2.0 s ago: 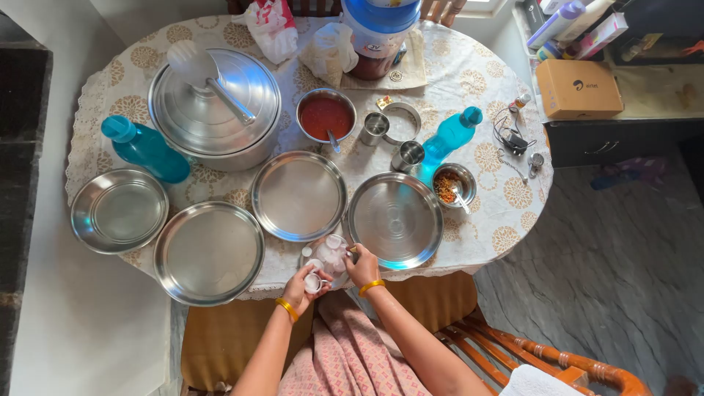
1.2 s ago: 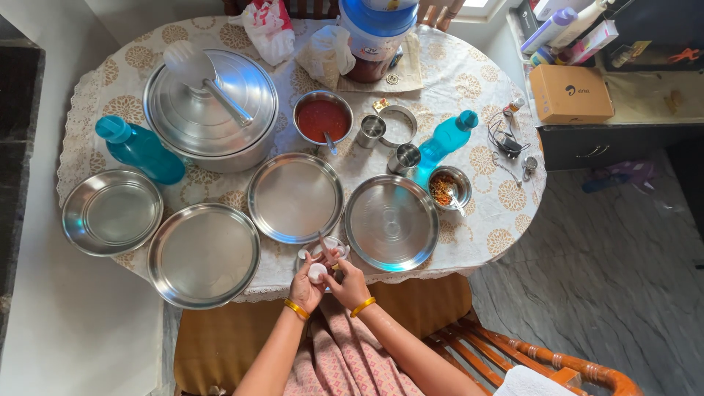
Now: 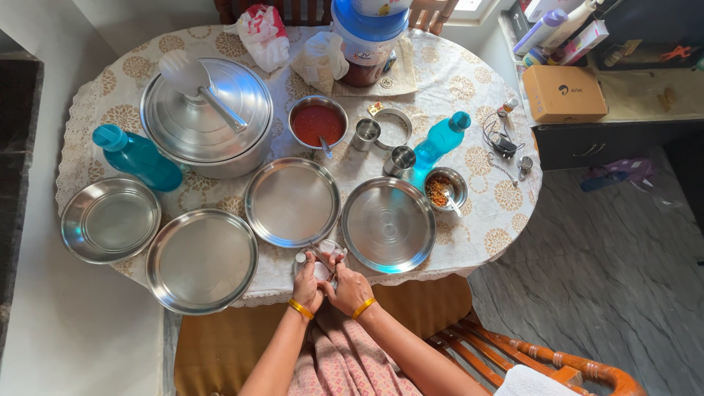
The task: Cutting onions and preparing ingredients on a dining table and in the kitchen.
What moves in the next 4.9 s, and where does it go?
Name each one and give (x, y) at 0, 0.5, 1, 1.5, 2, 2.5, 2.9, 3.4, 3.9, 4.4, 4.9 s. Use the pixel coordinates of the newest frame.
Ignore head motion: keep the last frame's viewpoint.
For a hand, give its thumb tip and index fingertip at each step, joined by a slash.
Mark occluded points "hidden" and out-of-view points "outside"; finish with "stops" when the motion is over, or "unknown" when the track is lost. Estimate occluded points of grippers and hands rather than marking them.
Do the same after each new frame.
left hand: (306, 252)/(326, 255) (307, 252)/(326, 256) (302, 250)/(326, 256) (302, 249)/(324, 255) (302, 247)/(323, 254) (298, 246)/(318, 258) (297, 244)/(318, 260) (277, 247)/(314, 257) stops
right hand: (319, 282)/(338, 266) (319, 279)/(334, 260) (318, 278)/(334, 261) (317, 277)/(335, 272) (318, 276)/(335, 274) (318, 276)/(330, 271) (319, 276)/(331, 271) (316, 275)/(333, 263) (315, 274)/(335, 276) (313, 276)/(331, 287) (316, 279)/(327, 290)

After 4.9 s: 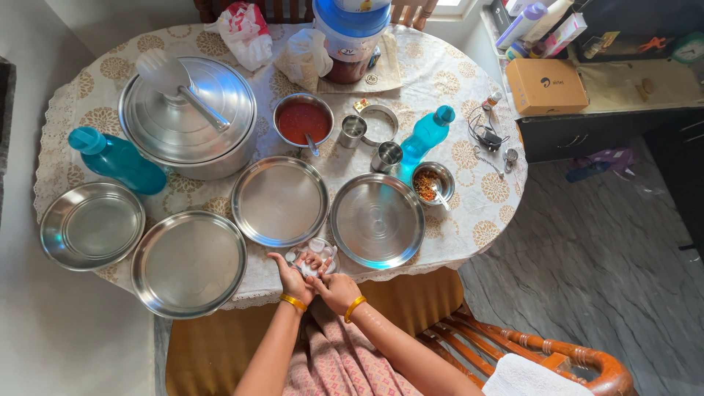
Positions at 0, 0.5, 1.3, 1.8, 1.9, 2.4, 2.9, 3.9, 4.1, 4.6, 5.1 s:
small kitchen knife: (315, 273) (319, 266) (326, 253) (336, 249) (337, 249) (328, 256) (322, 255) (321, 267) (316, 268) (338, 259) (346, 272)
left hand: (266, 252)/(306, 263) (287, 245)/(311, 257) (299, 269)/(314, 253) (303, 271)/(302, 260) (302, 273)/(303, 260) (316, 277)/(312, 265) (316, 280)/(313, 271) (302, 280)/(300, 274) (301, 281)/(300, 274) (308, 265)/(302, 259) (304, 269)/(299, 263)
right hand: (309, 280)/(321, 290) (316, 274)/(324, 280) (318, 269)/(325, 267) (326, 255)/(332, 256) (327, 254)/(333, 255) (324, 268)/(330, 258) (322, 272)/(328, 271) (321, 282)/(329, 280) (319, 283)/(326, 278) (336, 269)/(343, 266) (347, 280)/(343, 263)

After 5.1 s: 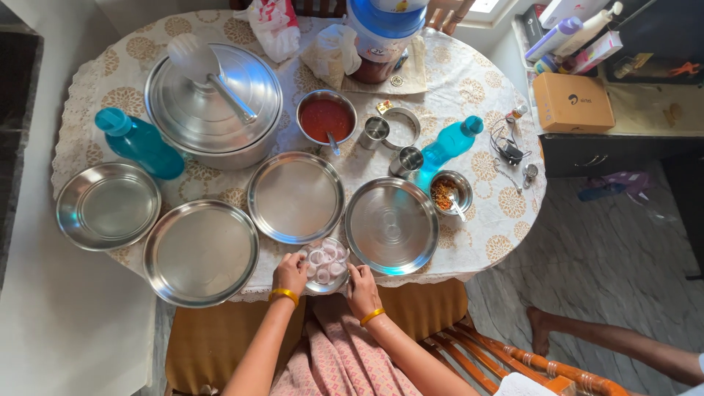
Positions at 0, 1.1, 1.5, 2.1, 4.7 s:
small kitchen knife: (350, 272) (382, 319) (373, 322) (362, 315) hidden
left hand: (308, 264)/(304, 259) (303, 271)/(294, 268) (310, 309)/(297, 308) outside outside
right hand: (350, 280)/(348, 262) (397, 328)/(392, 319) (389, 326)/(383, 320) (375, 316)/(373, 312) outside

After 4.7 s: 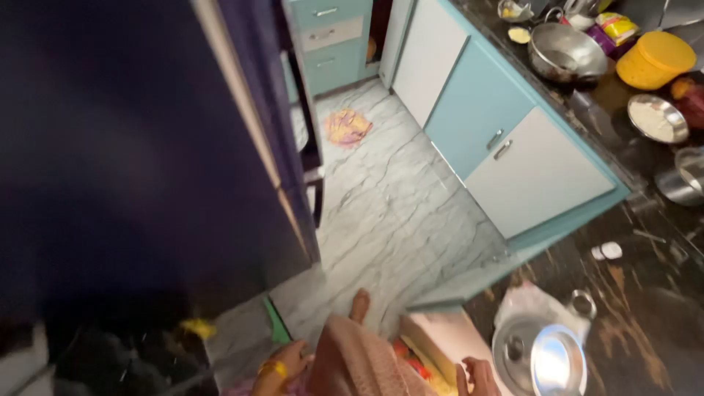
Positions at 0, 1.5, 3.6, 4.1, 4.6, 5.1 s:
left hand: (312, 355)/(305, 341) (351, 112)/(343, 113) unknown
right hand: (456, 349)/(464, 348) (406, 79)/(402, 75) unknown

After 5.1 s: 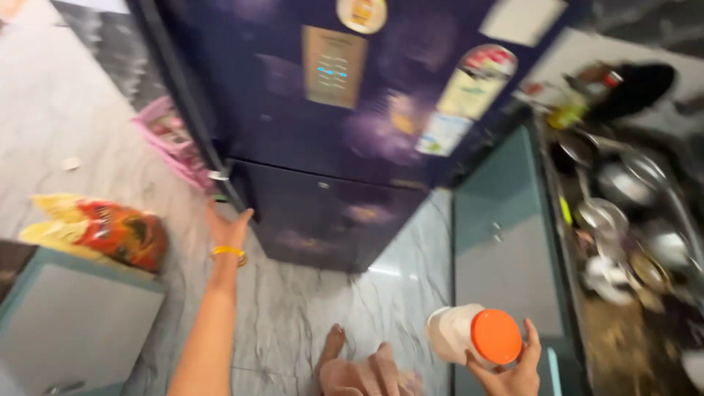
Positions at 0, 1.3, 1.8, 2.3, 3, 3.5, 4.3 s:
plastic jar with orange lid: (473, 335) (505, 294) (477, 168) (469, 111) (484, 117) (441, 145) (383, 222)
purple lower refrigerator door: (324, 218) (413, 234) (400, 156) (400, 156) (400, 156) (400, 156) (367, 162)
small black plastic bag: hidden hidden hidden hidden hidden (277, 187) (284, 227)
left hand: (250, 210)/(210, 197) (354, 319)/(356, 310) (338, 218)/(343, 210) (323, 139)/(317, 125) (308, 121)/(303, 122) (277, 186)/(264, 183) (284, 229)/(288, 191)
right hand: (469, 354)/(532, 321) (489, 304)/(537, 280) (464, 179)/(500, 155) (460, 120)/(494, 101) (476, 127)/(512, 108) (430, 155)/(465, 136) (374, 237)/(401, 207)

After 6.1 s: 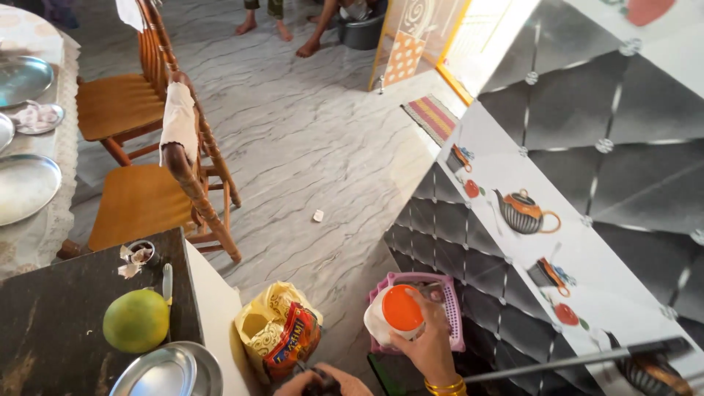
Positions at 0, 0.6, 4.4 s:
plastic jar with orange lid: (396, 312) (379, 233) (114, 69)
small black plastic bag: (319, 384) (287, 278) hidden
left hand: (318, 390)/(320, 383) (277, 281)/(277, 268) unknown
right hand: (392, 334)/(412, 293) (377, 250)/(384, 210) (132, 74)/(98, 59)

